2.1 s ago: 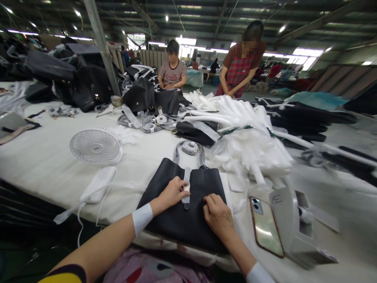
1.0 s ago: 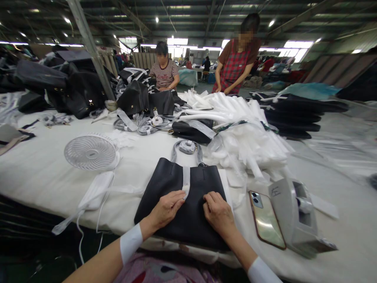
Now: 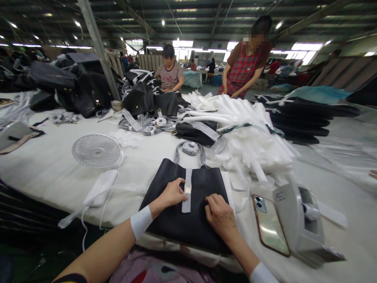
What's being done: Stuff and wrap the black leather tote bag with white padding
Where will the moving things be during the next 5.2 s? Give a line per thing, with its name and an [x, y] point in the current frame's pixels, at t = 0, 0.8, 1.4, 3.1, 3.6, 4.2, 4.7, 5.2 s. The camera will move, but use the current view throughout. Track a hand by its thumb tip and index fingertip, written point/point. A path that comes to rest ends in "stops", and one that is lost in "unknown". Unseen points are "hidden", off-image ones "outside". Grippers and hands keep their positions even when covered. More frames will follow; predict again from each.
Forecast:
black leather tote bag: [186, 207] [186, 207] [186, 207] [179, 191] [183, 195] [188, 200] [188, 188] [180, 190]
white foam padding piece: hidden hidden hidden [246, 173] [261, 183] [142, 177] [154, 192] [130, 195]
left hand: [185, 198]/[186, 183] [190, 212]/[191, 193] [191, 213]/[189, 194] [242, 194]/[247, 187] [243, 167]/[239, 171] [130, 144]/[128, 150] [157, 190]/[154, 179] [128, 181]/[128, 179]
right hand: [210, 202]/[206, 204] [210, 203]/[205, 204] [176, 174]/[174, 171] [170, 185]/[168, 182] unknown

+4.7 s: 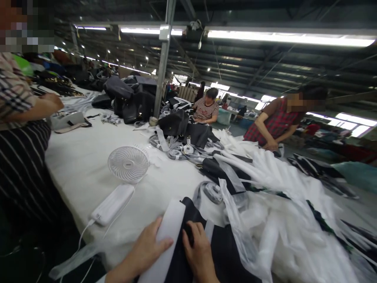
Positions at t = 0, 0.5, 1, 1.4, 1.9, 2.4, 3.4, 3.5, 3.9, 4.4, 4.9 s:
black leather tote bag: [206, 255] [197, 255] [203, 232] [200, 254] [204, 258] [202, 266] [208, 273] [209, 274] [211, 272] [212, 274] [214, 274]
white foam padding piece: [164, 240] [138, 234] [154, 222] [152, 208] [169, 222] [168, 226] [165, 233] [166, 233] [171, 230] [163, 232] [160, 233]
left hand: [169, 241]/[167, 220] [144, 214]/[142, 208] [163, 226]/[165, 206] [156, 208]/[156, 204] [168, 220]/[163, 222] [166, 242]/[163, 246] [169, 247]/[161, 239] [174, 244]/[163, 237] [180, 226]/[172, 231] [161, 239]/[149, 224] [169, 237]/[155, 231]
right hand: [186, 231]/[185, 222] [172, 234]/[164, 219] [169, 230]/[165, 218] [178, 234]/[179, 240] [182, 232]/[180, 241] [173, 222]/[168, 216] [175, 221]/[173, 223] [177, 221]/[173, 223] [182, 217]/[176, 218] [177, 220]/[173, 219] [170, 221]/[165, 218]

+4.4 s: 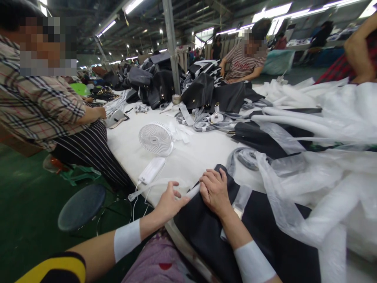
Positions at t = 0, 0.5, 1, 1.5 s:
black leather tote bag: [239, 228] [243, 229] [239, 216] [242, 212]
left hand: [189, 197]/[179, 186] [196, 196]/[186, 192] [190, 198]/[190, 192] [209, 208]/[215, 189]
right hand: [202, 182]/[199, 183] [196, 184]/[192, 182] [195, 185]/[190, 180] [200, 184]/[196, 170]

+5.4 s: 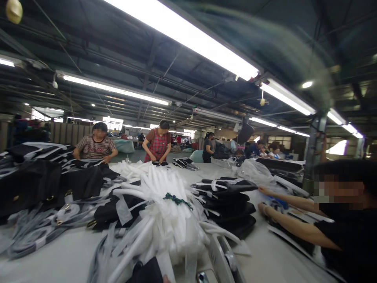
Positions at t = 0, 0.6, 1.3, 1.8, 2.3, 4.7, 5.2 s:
translucent white wrapping strip: hidden [190, 260] [190, 260] [190, 265] [205, 264] hidden hidden

